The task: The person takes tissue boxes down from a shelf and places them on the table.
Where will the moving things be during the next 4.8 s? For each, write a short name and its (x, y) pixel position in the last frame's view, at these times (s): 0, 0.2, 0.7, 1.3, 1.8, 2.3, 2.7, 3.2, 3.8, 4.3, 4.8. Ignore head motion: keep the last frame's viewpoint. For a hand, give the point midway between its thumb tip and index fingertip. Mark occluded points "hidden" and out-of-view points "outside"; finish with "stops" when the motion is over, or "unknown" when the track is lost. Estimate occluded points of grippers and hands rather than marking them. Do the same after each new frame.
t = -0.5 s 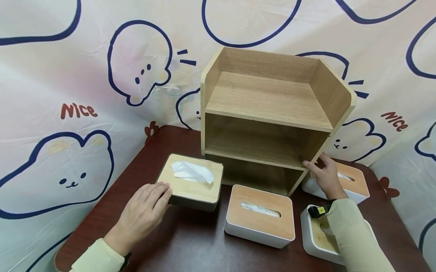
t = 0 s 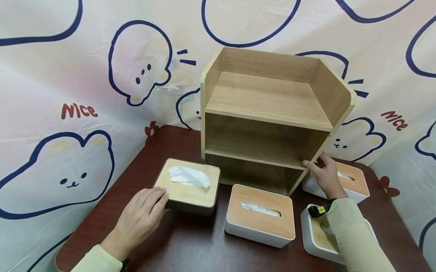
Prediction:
dark green tissue box with wooden lid: (187, 186) (185, 187) (183, 189) (182, 191) (181, 191) (180, 192) (180, 193) (178, 192) (181, 187) (180, 188) (177, 191)
left hand: (162, 201) (161, 201) (159, 202) (158, 201) (155, 200) (154, 200) (154, 199) (151, 199) (163, 198) stops

